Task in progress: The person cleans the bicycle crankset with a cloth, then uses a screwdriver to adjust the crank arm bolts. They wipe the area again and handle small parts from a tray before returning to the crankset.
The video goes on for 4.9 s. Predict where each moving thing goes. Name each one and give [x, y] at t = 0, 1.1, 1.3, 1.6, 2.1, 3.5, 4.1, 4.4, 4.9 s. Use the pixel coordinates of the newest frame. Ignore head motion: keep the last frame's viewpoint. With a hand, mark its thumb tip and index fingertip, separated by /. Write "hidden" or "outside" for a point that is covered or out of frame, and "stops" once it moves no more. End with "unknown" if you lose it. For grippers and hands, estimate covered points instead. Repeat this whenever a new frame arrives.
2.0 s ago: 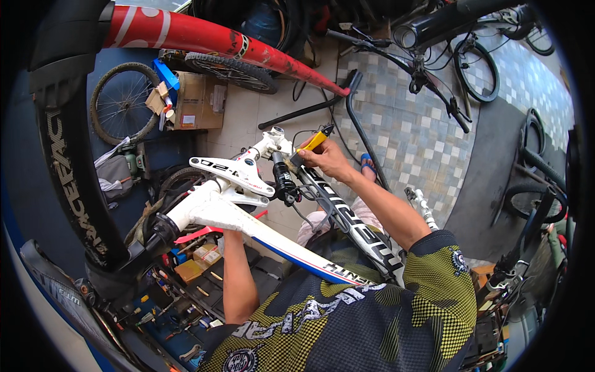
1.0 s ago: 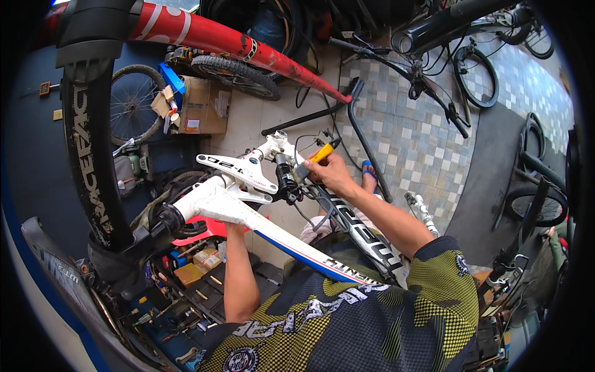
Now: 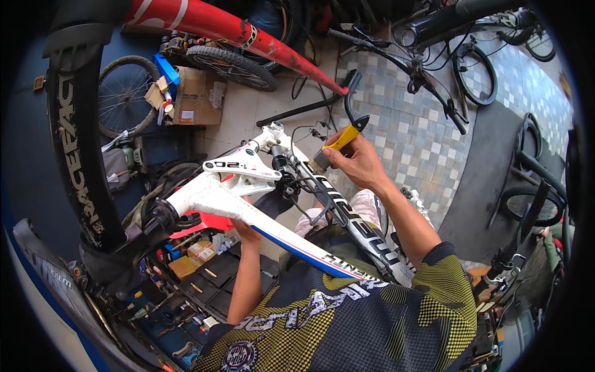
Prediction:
yellow-handled paintbrush: [340, 141] [351, 143] [353, 143] [336, 158] [305, 170] [299, 199] [306, 177] [311, 169] [314, 155]
white suspension rocker link: [242, 174] [232, 161] stops
left hand: [259, 203]/[246, 197] [292, 197]/[259, 172] [276, 193]/[253, 173] [258, 187]/[249, 171] [256, 183]/[247, 170] [252, 184]/[248, 169] [253, 184]/[248, 170] [252, 183]/[248, 170] [257, 188]/[241, 162]
right hand: [327, 152]/[330, 145] [334, 153]/[338, 144] [335, 154]/[340, 145] [320, 170]/[319, 157] [287, 184]/[289, 176] [294, 205]/[293, 200] [295, 182]/[296, 175] [291, 182]/[294, 175] [296, 167]/[299, 160]

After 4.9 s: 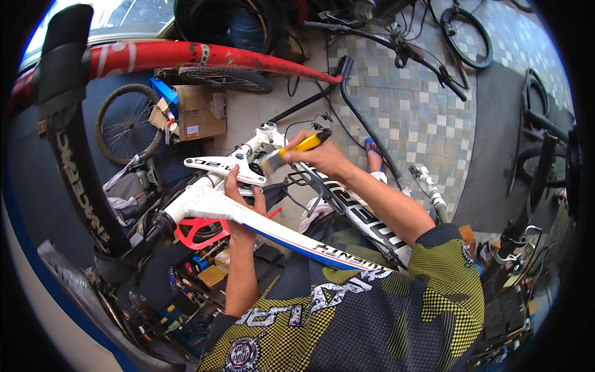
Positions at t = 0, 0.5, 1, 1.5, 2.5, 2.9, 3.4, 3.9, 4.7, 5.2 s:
yellow-handled paintbrush: [299, 149] [317, 124] [250, 289] [215, 310] [231, 311] [231, 311] hidden hidden hidden hidden
dark grey cloth: [273, 195] [277, 189] [278, 242] [315, 291] [259, 316] [250, 318] [261, 309] [309, 282] [330, 138] [296, 151]
white suspension rocker link: [225, 168] [234, 162] hidden hidden hidden hidden [241, 152] [241, 152] [241, 152] [233, 168]
left hand: [254, 188]/[234, 167] [274, 191]/[248, 176] [275, 228]/[271, 227] [303, 282]/[308, 284] [259, 321]/[257, 317] [238, 316]/[240, 314] [247, 311]/[245, 309] [258, 258]/[256, 248] [259, 155]/[275, 151] [237, 170]/[255, 164]
right hand: [286, 163]/[289, 155] [318, 131]/[324, 119] [271, 284]/[260, 281] [221, 301]/[218, 302] [242, 317]/[247, 309] [242, 307]/[246, 303] [260, 302]/[262, 297] [298, 277]/[293, 268] [321, 115]/[315, 121] [285, 144]/[284, 158]

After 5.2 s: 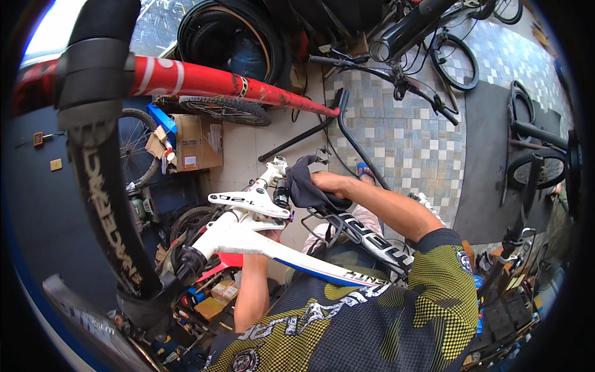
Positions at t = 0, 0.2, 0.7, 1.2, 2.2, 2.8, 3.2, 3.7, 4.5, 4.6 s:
dark grey cloth: [307, 184] [305, 189] [294, 190] [287, 192] [293, 189] [298, 198] [297, 204] [323, 153] [295, 174] [292, 177]
left hand: [248, 204]/[265, 198] [251, 209]/[265, 204] [268, 210]/[273, 208] [266, 208]/[272, 208] [268, 209]/[273, 207] [252, 210]/[258, 203] [233, 216]/[247, 201] [260, 209]/[273, 205] [259, 209]/[273, 205] [264, 212]/[277, 211]
right hand: [297, 178]/[295, 191] [291, 190]/[294, 202] [279, 194]/[294, 195] [275, 206]/[288, 200] [292, 229]/[298, 197] [293, 227]/[300, 197] [306, 228]/[306, 209] [319, 147]/[318, 164] [273, 190]/[278, 188] [284, 182]/[290, 190]

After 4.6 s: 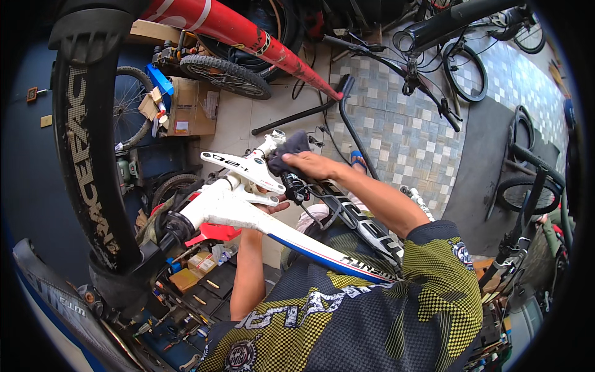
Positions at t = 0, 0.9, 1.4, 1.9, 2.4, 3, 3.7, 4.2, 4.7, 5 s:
dark grey cloth: [290, 152] [313, 140] [297, 142] [284, 146] [289, 146] [303, 142] [301, 151] [292, 147] [302, 157] [295, 167]
white suspension rocker link: [244, 169] [251, 177] [251, 179] [251, 179] [251, 179] [251, 179] [253, 180] [255, 178] [246, 173] [247, 172]
left hand: [255, 185]/[268, 185] [268, 176]/[270, 171] [274, 162]/[271, 152] [275, 162]/[275, 156] [271, 163]/[273, 161] [261, 179]/[269, 173] [276, 179]/[291, 174] [272, 180]/[283, 176] [261, 186]/[260, 175] [251, 194]/[252, 179]
right hand: [283, 156]/[285, 166] [319, 116]/[308, 134] [292, 158]/[299, 157] [289, 161]/[291, 154] [291, 158]/[286, 151] [304, 149]/[295, 149] [296, 156]/[300, 157] [284, 154]/[289, 155] [278, 171]/[274, 171] [286, 176]/[281, 172]

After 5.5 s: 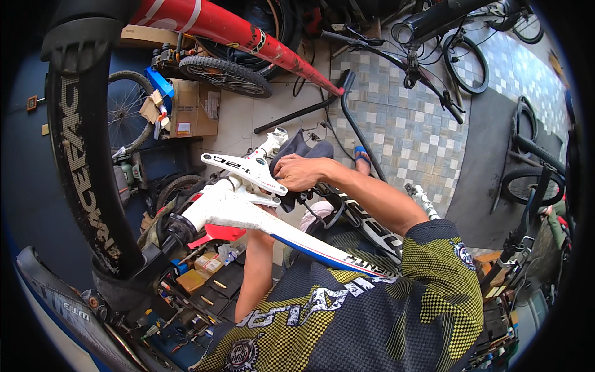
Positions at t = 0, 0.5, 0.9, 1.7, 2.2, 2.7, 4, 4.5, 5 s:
dark grey cloth: [299, 158] [309, 167] [332, 157] [374, 223] [230, 293] [241, 318] [260, 352] stops
left hand: [251, 200]/[246, 182] [254, 191]/[250, 179] [255, 192]/[258, 179] [274, 191]/[276, 180] [222, 293]/[223, 275] [238, 323]/[237, 316] [257, 359]/[261, 360] [249, 352]/[252, 352] [244, 351]/[246, 352]
right hand: [279, 187]/[277, 187] [310, 198]/[309, 183] [335, 148]/[334, 151] [346, 237]/[347, 220] [215, 309]/[225, 299] [226, 334]/[227, 325] [219, 337]/[219, 337] [224, 336]/[224, 337] [234, 331]/[235, 330]

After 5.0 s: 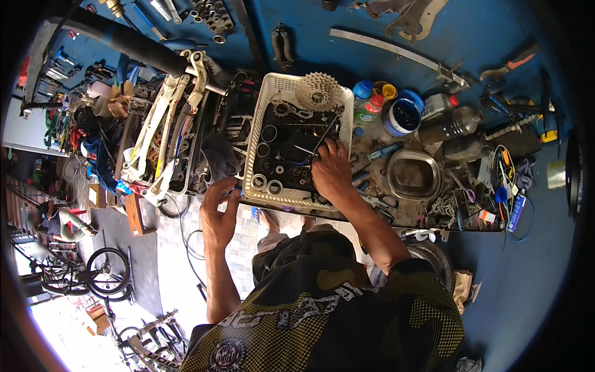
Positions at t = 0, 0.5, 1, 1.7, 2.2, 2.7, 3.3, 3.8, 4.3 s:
small metal pivot bolt: hidden [306, 165] [317, 152] [319, 158] [322, 163] [326, 168] [305, 167] [302, 167] [309, 163]
left hand: [236, 191]/[233, 181] [266, 188]/[265, 176] [287, 155]/[286, 144] [278, 164]/[279, 157] [313, 171]/[314, 158] [326, 184]/[319, 151] [307, 184]/[302, 154] [304, 186]/[299, 151] [310, 186]/[308, 148]
right hand: [318, 169]/[320, 164] [313, 172]/[312, 163] [320, 157]/[319, 146] [330, 177]/[329, 169] [331, 171]/[334, 163] [331, 178]/[335, 173] [383, 134]/[407, 116] [382, 129]/[396, 103] [344, 183]/[313, 176]

